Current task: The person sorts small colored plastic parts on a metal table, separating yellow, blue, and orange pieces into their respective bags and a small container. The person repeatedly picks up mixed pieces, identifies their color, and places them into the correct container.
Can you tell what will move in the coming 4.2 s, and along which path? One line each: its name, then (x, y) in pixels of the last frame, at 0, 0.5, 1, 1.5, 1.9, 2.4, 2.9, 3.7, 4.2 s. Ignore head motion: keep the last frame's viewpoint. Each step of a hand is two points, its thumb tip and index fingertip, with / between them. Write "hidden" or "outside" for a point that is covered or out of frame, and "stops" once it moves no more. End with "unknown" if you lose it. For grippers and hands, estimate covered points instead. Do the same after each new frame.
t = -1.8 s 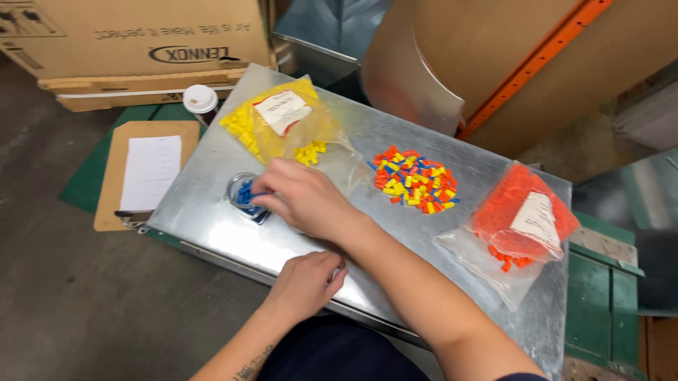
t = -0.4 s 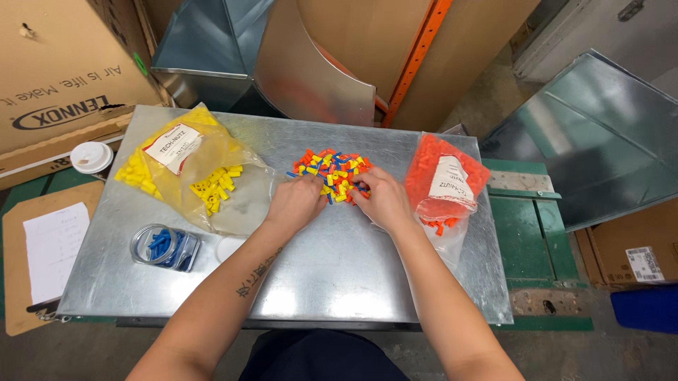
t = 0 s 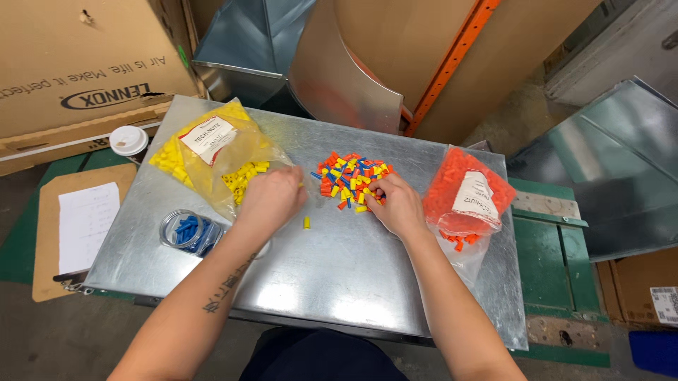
yellow wire nut: (307, 222) (289, 219) (271, 216) hidden hidden hidden hidden hidden hidden
yellow wire nut: (370, 192) (277, 184) (253, 182) hidden hidden hidden hidden hidden hidden
yellow wire nut: (361, 208) (361, 208) (361, 208) (361, 208) (363, 216) (283, 203) (242, 206) hidden hidden
left hand: (303, 193)/(296, 190) (300, 224)/(301, 230) (284, 229)/(286, 226) (319, 240)/(321, 236) (266, 179)/(271, 183) (300, 257)/(298, 257) (312, 279)/(315, 266) (337, 215)/(343, 206) (396, 225)/(405, 222)
right hand: (366, 200)/(370, 191) (283, 189)/(283, 180) (261, 197)/(258, 189) (369, 214)/(367, 205) (363, 222)/(358, 213) (284, 203)/(282, 197) (254, 215)/(246, 201) (366, 216)/(367, 210) (393, 238)/(394, 231)

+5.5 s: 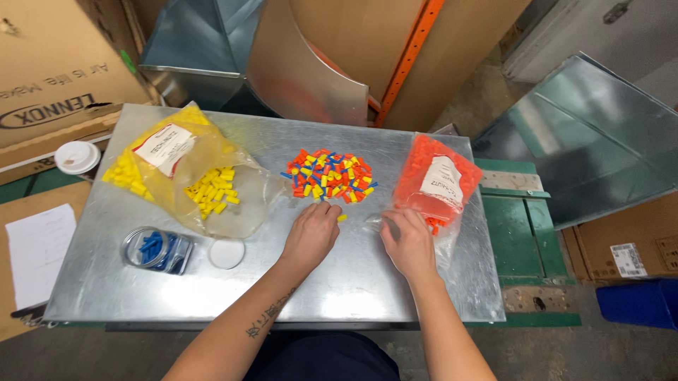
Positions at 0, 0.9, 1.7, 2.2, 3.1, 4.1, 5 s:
orange wire nut: hidden (369, 214) (413, 231) hidden hidden hidden hidden
orange wire nut: hidden hidden hidden (337, 235) (416, 234) hidden hidden
left hand: (331, 223)/(335, 220) (271, 200)/(274, 199) (292, 203)/(292, 195) (336, 242)/(331, 240) (295, 204)/(290, 195) (323, 287)/(325, 282) (394, 235)/(395, 227)
right hand: (386, 224)/(383, 217) (369, 217)/(365, 208) (413, 243)/(414, 231) (341, 239)/(340, 226) (419, 240)/(417, 233) (367, 221)/(368, 212) (427, 271)/(426, 262)

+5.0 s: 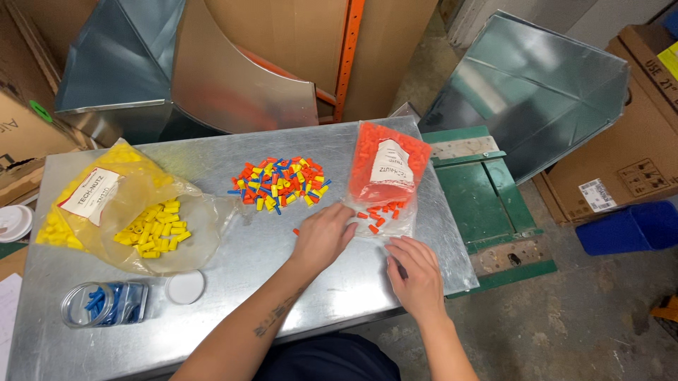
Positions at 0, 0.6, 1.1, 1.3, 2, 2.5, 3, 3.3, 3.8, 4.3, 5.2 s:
orange wire nut: (297, 232) (289, 244) (346, 226) (368, 227) hidden hidden hidden hidden hidden hidden hidden
yellow wire nut: hidden hidden hidden hidden (192, 215) (153, 244) hidden hidden hidden hidden hidden
yellow wire nut: hidden hidden hidden hidden (303, 199) (296, 209) (255, 234) (193, 234) (190, 237) (190, 237) hidden
yellow wire nut: hidden hidden hidden hidden (288, 215) (288, 215) (288, 215) (288, 215) (302, 241) (328, 259) (185, 225)
left hand: (352, 229)/(351, 221) (292, 249)/(292, 242) (315, 233)/(312, 223) (287, 208)/(281, 192) (196, 225)/(186, 210) (159, 255)/(145, 241) (207, 289)/(200, 280) (211, 330)/(208, 333) (250, 289)/(247, 283) (254, 210)/(251, 200) (233, 277)/(225, 269)
right hand: (390, 257)/(386, 248) (317, 242)/(310, 237) (351, 238)/(349, 230) (375, 225)/(375, 217) (301, 208)/(305, 201) (296, 219)/(299, 211) (254, 241)/(254, 235) (197, 237)/(197, 229) (297, 247)/(297, 239) (323, 267)/(322, 261) (187, 228)/(185, 222)

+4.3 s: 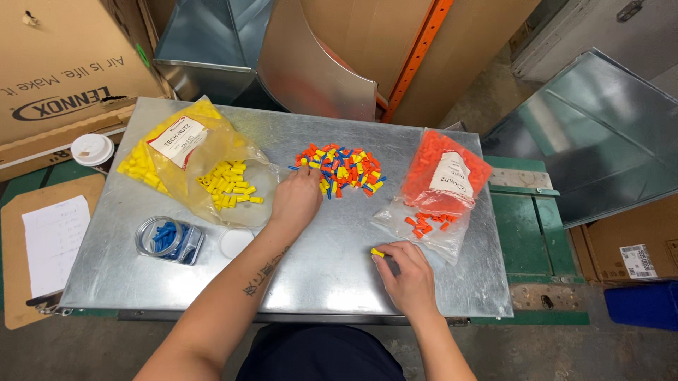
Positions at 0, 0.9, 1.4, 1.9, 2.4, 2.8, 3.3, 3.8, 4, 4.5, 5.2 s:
yellow wire nut: (377, 252) (255, 187) hidden hidden hidden hidden hidden hidden hidden hidden hidden
yellow wire nut: hidden hidden hidden (324, 184) (303, 186) hidden hidden hidden hidden hidden hidden
yellow wire nut: hidden hidden hidden hidden (323, 184) (321, 187) (268, 180) hidden hidden hidden hidden
orange wire nut: hidden hidden hidden hidden hidden hidden hidden hidden (340, 192) (352, 201) hidden
orange wire nut: hidden hidden hidden hidden hidden hidden hidden hidden hidden (315, 185) (329, 188)
left hand: (315, 190)/(314, 179) (291, 245)/(285, 236) (313, 221)/(311, 205) (320, 193)/(317, 183) (305, 196)/(295, 184) (255, 184)/(256, 182) (305, 229)/(301, 233) (302, 190)/(302, 185) (302, 181)/(304, 175) (314, 194)/(304, 179) (323, 200)/(315, 197)
right hand: (375, 257)/(375, 251) (260, 190)/(260, 184) (366, 187)/(363, 182) (369, 198)/(373, 190) (323, 191)/(321, 178) (322, 196)/(318, 185) (276, 185)/(270, 177) (349, 192)/(347, 185) (343, 203)/(341, 192) (354, 209)/(353, 201) (450, 224)/(451, 217)

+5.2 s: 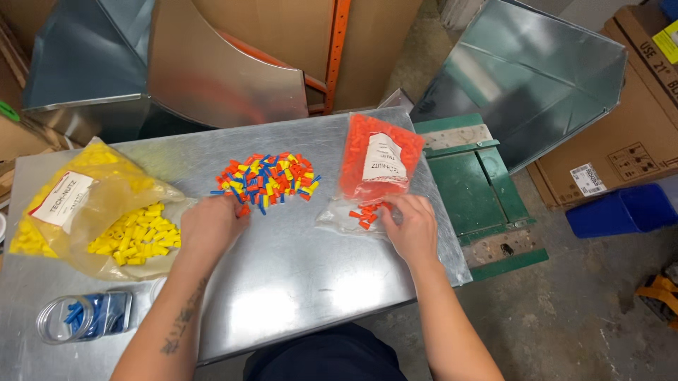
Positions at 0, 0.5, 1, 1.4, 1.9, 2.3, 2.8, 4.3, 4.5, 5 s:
orange wire nut: (244, 212) (244, 223) (244, 223) (240, 230) (238, 238) (214, 248) (227, 287) hidden hidden hidden
left hand: (249, 221)/(241, 219) (362, 211)/(355, 208) (331, 224)/(325, 212) (242, 239)/(233, 227) (250, 244)/(242, 241) (229, 256)/(222, 252) (239, 295)/(235, 290) (313, 212)/(303, 204) (300, 214)/(292, 213) (152, 295)/(144, 291)
right hand: (385, 210)/(384, 204) (394, 225)/(393, 220) (376, 235)/(378, 225) (357, 229)/(355, 223) (389, 182)/(395, 187) (322, 236)/(323, 233) (298, 201)/(303, 194) (381, 216)/(380, 211) (362, 229)/(359, 226) (288, 236)/(285, 235)

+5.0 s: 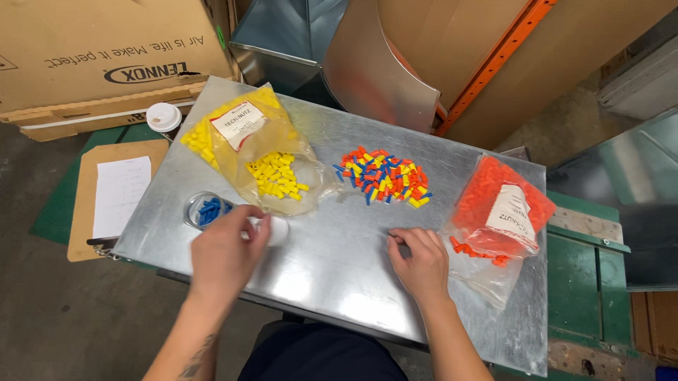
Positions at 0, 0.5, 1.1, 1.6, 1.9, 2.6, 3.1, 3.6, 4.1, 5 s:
blue wire nut: hidden (364, 198) (199, 209) hidden hidden hidden hidden hidden hidden hidden
blue wire nut: hidden hidden hidden hidden hidden (370, 198) (405, 243) (429, 259) (410, 266) (401, 270)
blue wire nut: hidden hidden hidden hidden hidden hidden hidden (340, 165) (340, 168) (349, 195)
left hand: (275, 228)/(270, 221) (188, 214)/(186, 212) (157, 227)/(158, 223) (239, 253)/(241, 254) (328, 211)/(329, 200) (340, 184)/(340, 176) (354, 186)/(353, 172) (350, 193)/(349, 183) (354, 196)/(349, 192) (348, 183)/(346, 186)
right hand: (392, 236)/(391, 234) (365, 208)/(371, 206) (211, 212)/(208, 212) (308, 205)/(307, 204) (367, 202)/(374, 188) (373, 201)/(372, 198) (405, 245)/(408, 243) (432, 261)/(434, 261) (412, 271)/(415, 269) (402, 275)/(403, 271)

